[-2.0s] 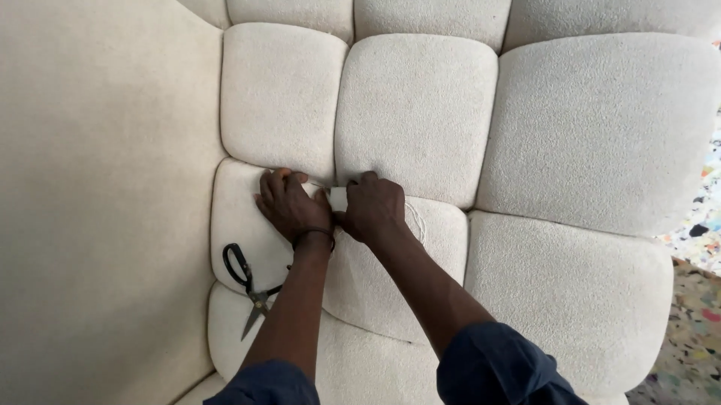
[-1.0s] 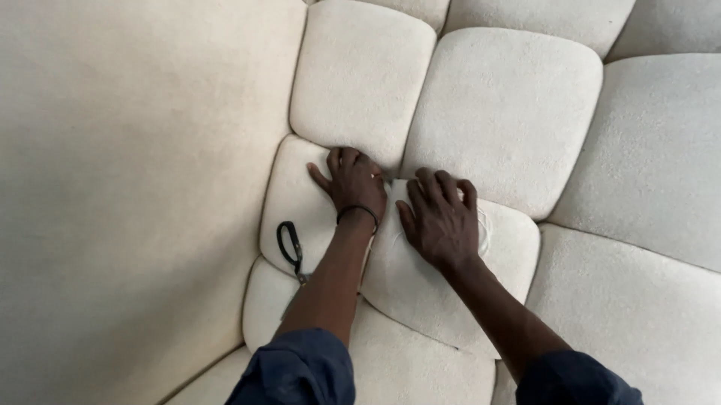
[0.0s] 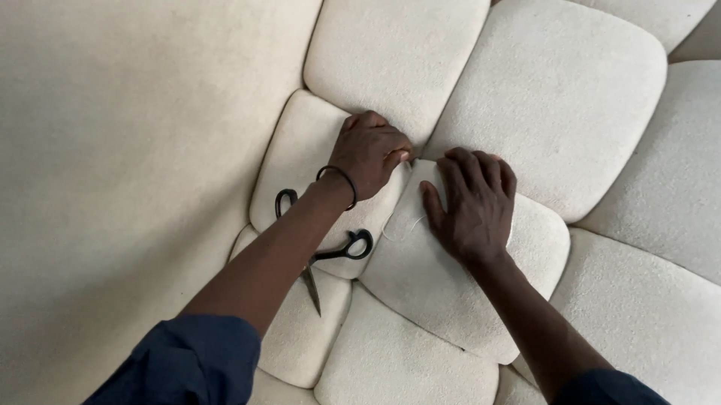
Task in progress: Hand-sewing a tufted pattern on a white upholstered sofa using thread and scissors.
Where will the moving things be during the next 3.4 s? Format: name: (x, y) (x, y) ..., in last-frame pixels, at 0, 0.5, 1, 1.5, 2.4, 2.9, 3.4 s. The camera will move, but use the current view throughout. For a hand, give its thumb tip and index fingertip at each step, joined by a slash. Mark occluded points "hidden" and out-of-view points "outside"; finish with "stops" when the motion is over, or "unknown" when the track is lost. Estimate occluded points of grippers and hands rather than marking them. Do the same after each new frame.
white thread: (400, 228) (392, 228) (420, 151) (519, 262) (447, 205) (465, 214) (453, 183)
curved metal needle: hidden (396, 151) (414, 142) (449, 166) (503, 203) (496, 199) (496, 201)
left hand: (409, 150)/(406, 157) (400, 127)/(403, 145) (408, 140)/(421, 144) (423, 180)/(392, 195) (385, 161)/(388, 150) (407, 198)/(412, 184) (417, 208)/(410, 212)
right hand: (423, 180)/(441, 163) (416, 183)/(431, 160) (423, 167)/(411, 174) outside/(710, 304) (517, 208)/(498, 214) stops

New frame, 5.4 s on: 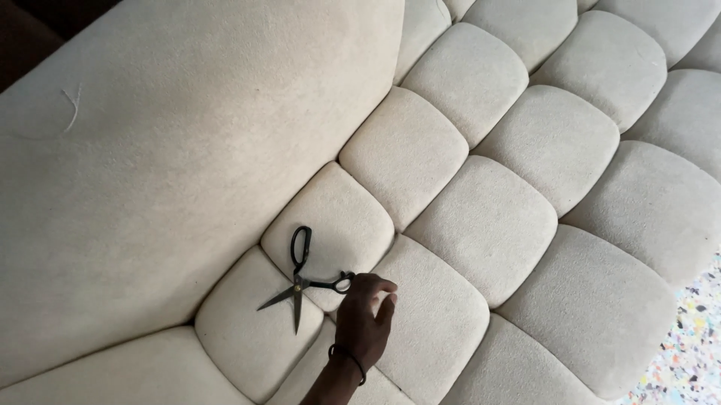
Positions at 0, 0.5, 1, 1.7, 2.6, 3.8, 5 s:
white thread: (383, 295) (392, 244) (376, 339) (406, 315) (388, 281) (391, 268) (400, 270)
curved metal needle: hidden hidden outside (397, 237) (396, 215) stops
left hand: (389, 291)/(392, 283) (416, 267)/(399, 271) (378, 242)/(380, 248) (389, 235)/(390, 237) (391, 213)/(389, 215) (388, 208)/(384, 207) (388, 204)/(385, 211)

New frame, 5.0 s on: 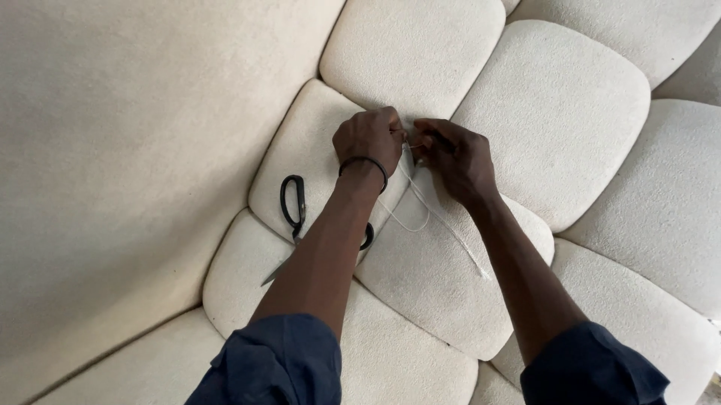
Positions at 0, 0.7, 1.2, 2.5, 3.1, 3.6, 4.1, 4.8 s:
white thread: (426, 210) (450, 173) (480, 192) (476, 191) (469, 187) (542, 240) (546, 239) (547, 224)
curved metal needle: (410, 139) (480, 142) (573, 185) (528, 218) (546, 233) (534, 239) stops
left hand: (396, 127)/(393, 136) (391, 129)/(390, 135) (392, 128)/(387, 126) (391, 128)/(385, 127) (392, 130)/(388, 132) (393, 128)/(391, 132) (392, 130)/(386, 131) (387, 133)/(381, 129)
right hand: (412, 142)/(408, 129) (482, 146)/(476, 138) (573, 191)/(562, 181) (527, 224)/(521, 214) (517, 231)/(530, 228) (428, 172)/(432, 152) (436, 155)/(431, 156) (468, 176)/(456, 174)

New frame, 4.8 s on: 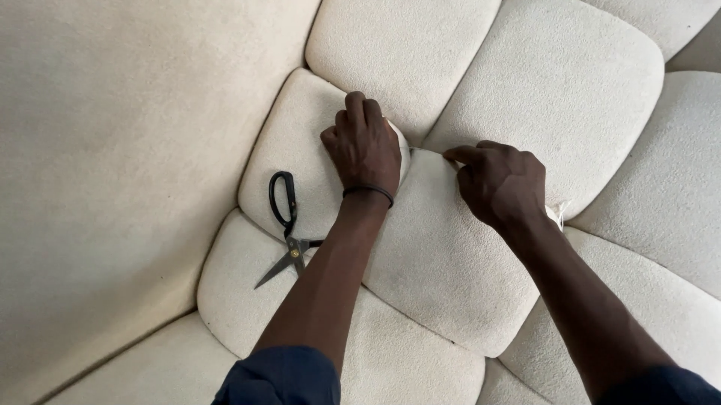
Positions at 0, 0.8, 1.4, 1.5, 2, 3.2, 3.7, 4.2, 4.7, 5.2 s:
white thread: (555, 214) (558, 230) (548, 201) (555, 206) (563, 223) (539, 229) (539, 233) (538, 229) (543, 236) (465, 163)
left hand: (381, 123)/(374, 120) (380, 124)/(375, 123) (375, 117)/(371, 120) (376, 118)/(373, 121) (398, 137)/(399, 139) (401, 156)/(399, 152) (405, 141)/(406, 138) (401, 148)/(396, 153) (393, 149)/(395, 153) (389, 148)/(394, 152)
right hand: (469, 166)/(456, 164) (426, 151)/(425, 134) (427, 141)/(418, 144) (425, 144)/(422, 149) (429, 163)/(430, 170) (440, 152)/(434, 145) (441, 152)/(434, 147) (440, 153)/(434, 146) (461, 175)/(457, 171) (526, 169)/(521, 162)

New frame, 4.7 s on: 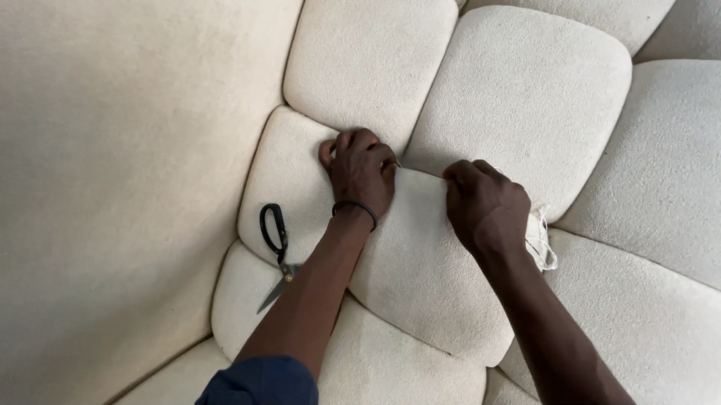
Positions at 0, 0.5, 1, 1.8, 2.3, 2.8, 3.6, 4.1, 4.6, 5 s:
white thread: (541, 234) (454, 170) (529, 200) (515, 170) (521, 171) (522, 173) (521, 173) (516, 173) (515, 179) (519, 187)
left hand: (387, 162)/(389, 165) (383, 162)/(389, 165) (389, 154)/(388, 158) (380, 149)/(384, 151) (384, 160)/(385, 163) (390, 159)/(387, 160) (387, 158)/(388, 163) (388, 159)/(387, 157) (409, 206)/(400, 183) (410, 214)/(405, 187)
right hand: (453, 181)/(449, 177) (515, 170)/(509, 163) (430, 165)/(424, 147) (408, 159)/(405, 165) (415, 164)/(415, 170) (419, 165)/(420, 172) (424, 170)/(416, 173) (421, 164)/(410, 162) (414, 165)/(415, 168) (414, 167)/(412, 168)

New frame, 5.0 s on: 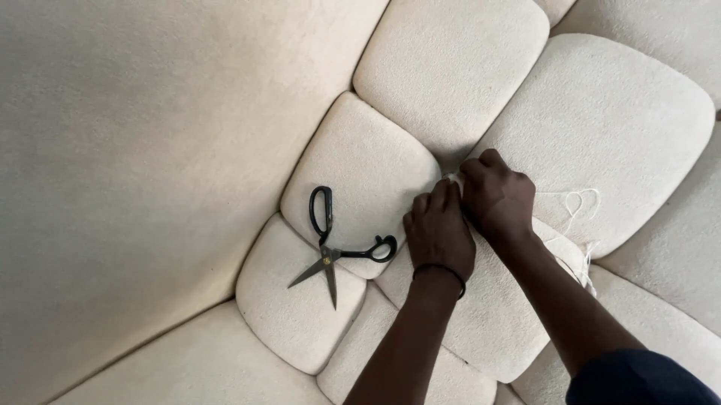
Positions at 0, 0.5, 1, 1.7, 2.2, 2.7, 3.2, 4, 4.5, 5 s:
left hand: (459, 220)/(457, 193) (448, 190)/(445, 186) (449, 169)/(438, 171) (441, 173)/(437, 171) (441, 168)/(436, 167) (445, 167)/(442, 166) (448, 167)/(441, 168) (451, 163)/(441, 167) (452, 166)/(439, 169) (445, 161)/(440, 166)
right hand: (470, 175)/(466, 175) (469, 174)/(464, 175) (470, 168)/(466, 170) (466, 172)/(462, 160) (470, 178)/(464, 172) (477, 184)/(471, 175) (474, 193)/(472, 179) (458, 176)/(470, 176) (458, 174)/(468, 176) (465, 173)/(475, 178)

